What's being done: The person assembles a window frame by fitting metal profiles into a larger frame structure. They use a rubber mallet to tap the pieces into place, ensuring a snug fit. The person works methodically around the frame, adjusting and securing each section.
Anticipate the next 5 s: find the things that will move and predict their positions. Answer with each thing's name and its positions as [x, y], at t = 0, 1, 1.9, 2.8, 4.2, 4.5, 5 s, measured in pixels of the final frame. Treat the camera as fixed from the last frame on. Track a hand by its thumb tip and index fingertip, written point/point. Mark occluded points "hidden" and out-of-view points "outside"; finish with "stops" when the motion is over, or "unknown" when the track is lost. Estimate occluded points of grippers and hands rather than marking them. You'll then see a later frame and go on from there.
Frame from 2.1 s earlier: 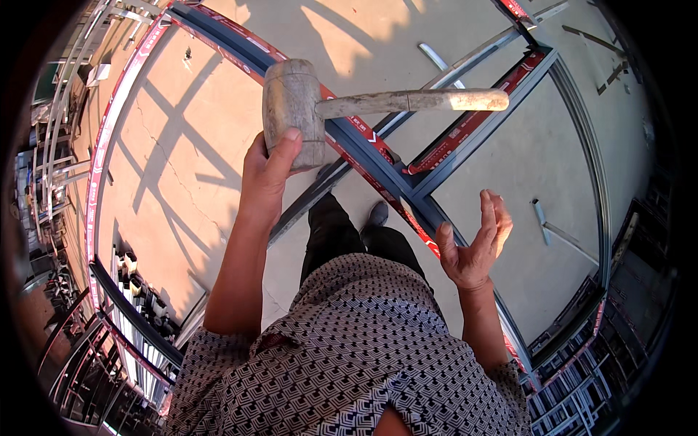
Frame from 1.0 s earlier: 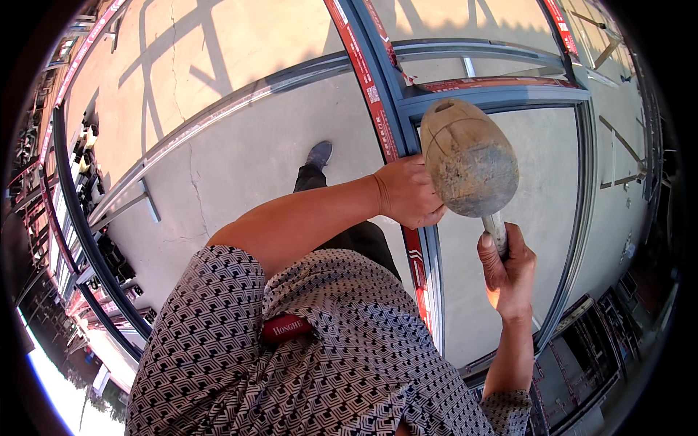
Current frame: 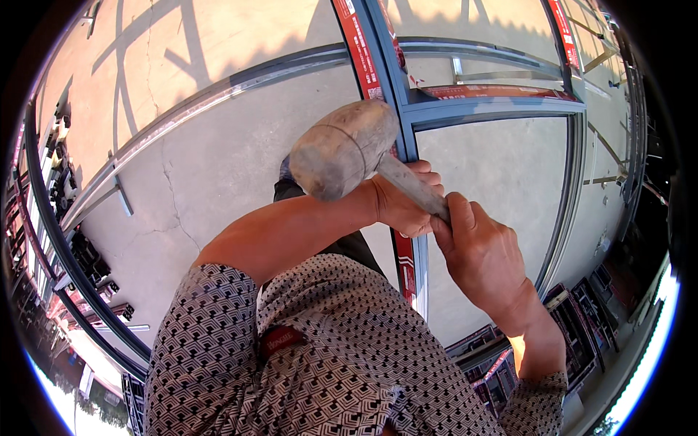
wooden mallet: [365, 161] [306, 126] [324, 155] [357, 160] [480, 237] [495, 209] [331, 71]
long grey metal profile with red tape: [384, 85] [384, 79] [382, 83] [381, 77] [369, 47] [370, 35] [377, 41]
left hand: [427, 221]/[419, 209] [430, 189]/[430, 202] [436, 214]/[425, 210] [441, 207]/[422, 209] [426, 166]/[415, 161] [426, 139]/[438, 119] [431, 142]/[423, 133]
right hand: [428, 235]/[447, 209] [391, 195]/[414, 171] [399, 227]/[421, 202] [408, 235]/[432, 228] [446, 273]/[436, 280] [471, 251]/[466, 250] [397, 149]/[430, 132]

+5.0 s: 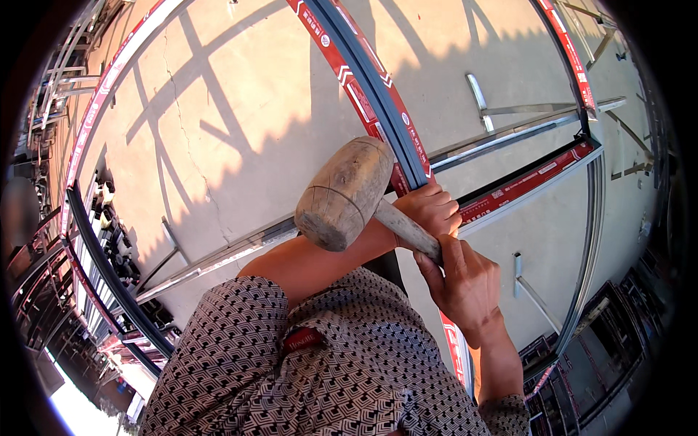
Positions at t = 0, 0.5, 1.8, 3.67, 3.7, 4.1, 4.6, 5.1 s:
wooden mallet: [364, 203] [354, 187] [512, 169] [504, 214] [504, 214] [508, 208] [507, 198] [506, 107]
long grey metal profile with red tape: [395, 136] [397, 134] [385, 101] [357, 89] [357, 89] [352, 75] [354, 68] [363, 65]
left hand: [448, 226]/[441, 221] [454, 236]/[445, 233] outside outside outside outside/[287, 3] outside outside
right hand: [417, 260]/[440, 243] [410, 251]/[436, 241] [501, 211]/[498, 223] [482, 247]/[481, 249] [481, 248]/[481, 250] [479, 245]/[482, 251] [489, 236]/[485, 236] [502, 151]/[501, 160]

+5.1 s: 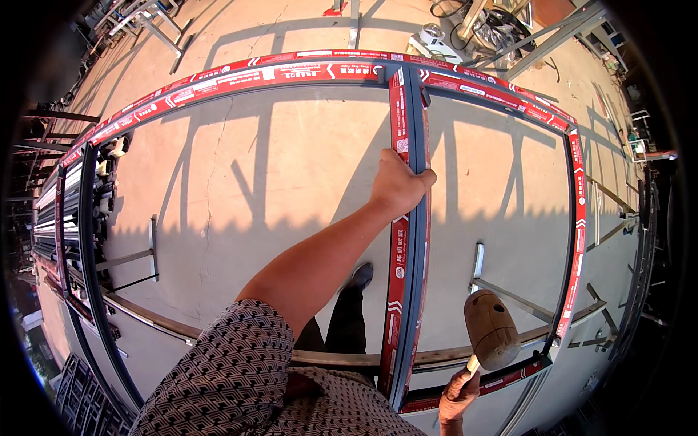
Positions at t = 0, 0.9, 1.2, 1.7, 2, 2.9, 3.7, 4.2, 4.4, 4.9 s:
wooden mallet: [489, 338] [368, 97] [372, 96] [359, 92] [376, 92] [383, 89] [350, 72] [385, 86] [368, 85] [363, 74]
long grey metal profile with red tape: [411, 272] [410, 274] [412, 276] [410, 275] [411, 276] [408, 277] [405, 278] [406, 275] [404, 279] [400, 285]
left hand: [427, 174]/[400, 166] [443, 178]/[407, 165] [442, 179]/[407, 164] [439, 180]/[404, 162] [440, 180]/[404, 162] [439, 189]/[404, 160] [434, 189]/[412, 150] [436, 187]/[412, 151] stops
right hand: [465, 371]/[463, 370] [428, 156]/[407, 110] [428, 148]/[405, 101] [429, 151]/[402, 100] [428, 153]/[413, 106] [413, 154]/[409, 107] [395, 153]/[386, 107] [403, 149]/[397, 102] [393, 153]/[379, 108] [397, 147]/[384, 105]

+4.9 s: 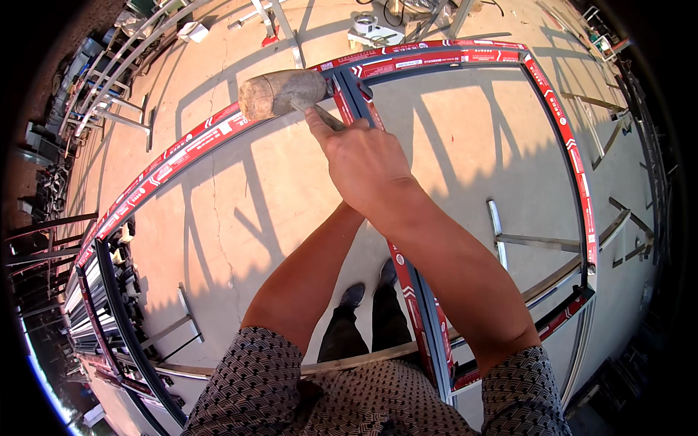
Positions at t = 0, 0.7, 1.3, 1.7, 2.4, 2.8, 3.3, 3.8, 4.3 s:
wooden mallet: [294, 100] [300, 122] [367, 65] [406, 79] [371, 42] [360, 35] [358, 52] [367, 55] [352, 55]
long grey metal profile with red tape: [412, 270] [415, 284] [414, 256] stops
left hand: [407, 166]/[374, 148] [400, 169]/[365, 156] [399, 158]/[369, 162] [395, 155]/[354, 146] [380, 110]/[346, 114] [381, 111]/[345, 113] [384, 111]/[350, 110] [380, 109]/[346, 113] [391, 129]/[358, 128]
right hand: [350, 150]/[325, 117] [363, 180]/[334, 139] [407, 124]/[403, 95] [434, 139]/[434, 114] [420, 87]/[411, 63] [406, 75]/[398, 54] [402, 89]/[393, 66] [420, 101]/[410, 75] [406, 96]/[397, 71]

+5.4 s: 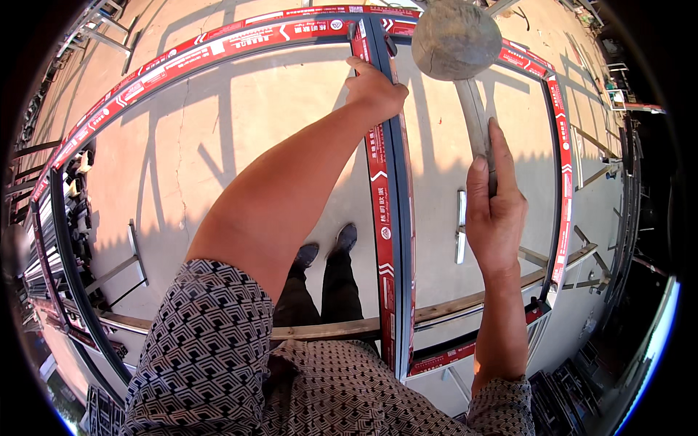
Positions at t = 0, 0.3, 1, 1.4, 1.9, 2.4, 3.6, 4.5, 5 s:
wooden mallet: [461, 63] [380, 206] [319, 182] [353, 204] [339, 161] [365, 175] [403, 4] [470, 196] [453, 192]
long grey metal profile with red tape: [398, 231] [398, 257] [394, 229] [395, 230] [393, 226] [396, 221] [402, 237] [400, 234] [396, 235]
left hand: [398, 90]/[342, 63] [401, 90]/[344, 60] [401, 88]/[348, 64] [394, 85]/[345, 57] [396, 87]/[363, 81] [393, 82]/[340, 58] [398, 93]/[351, 63] [402, 80]/[398, 37] [388, 60]/[385, 60]
right hand: [476, 163]/[488, 125] [410, 286]/[419, 252] [344, 271]/[333, 221] [385, 296]/[381, 252] [368, 257]/[362, 205] [388, 272]/[402, 231] [426, 56]/[428, 44] [443, 249]/[443, 245] [432, 256]/[436, 247]

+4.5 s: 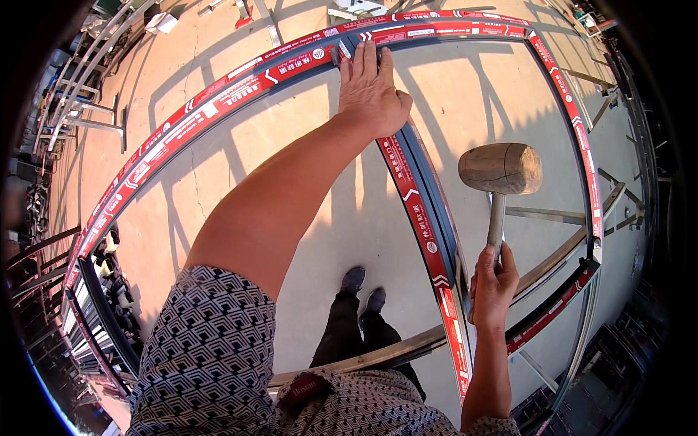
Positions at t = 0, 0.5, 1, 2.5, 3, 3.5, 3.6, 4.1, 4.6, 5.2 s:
wooden mallet: [499, 185] [483, 187] [469, 162] [399, 256] [368, 239] [363, 205] [380, 196] [375, 183] [377, 182] [367, 227]
long grey metal profile with red tape: [443, 242] [439, 243] [448, 248] [466, 253] [463, 253] stops
left hand: [401, 90]/[381, 47] [380, 73]/[377, 73] [394, 75]/[374, 77] [417, 79]/[393, 78] [417, 80]/[395, 78] [418, 78]/[404, 75] stops
right hand: [488, 246]/[486, 240] [479, 256]/[480, 245] [474, 237]/[484, 220] [430, 311]/[450, 296] [416, 294]/[435, 278] [399, 271]/[420, 253] [409, 266]/[429, 248] [408, 253]/[427, 219] [403, 256]/[425, 226] [402, 292]/[424, 261]

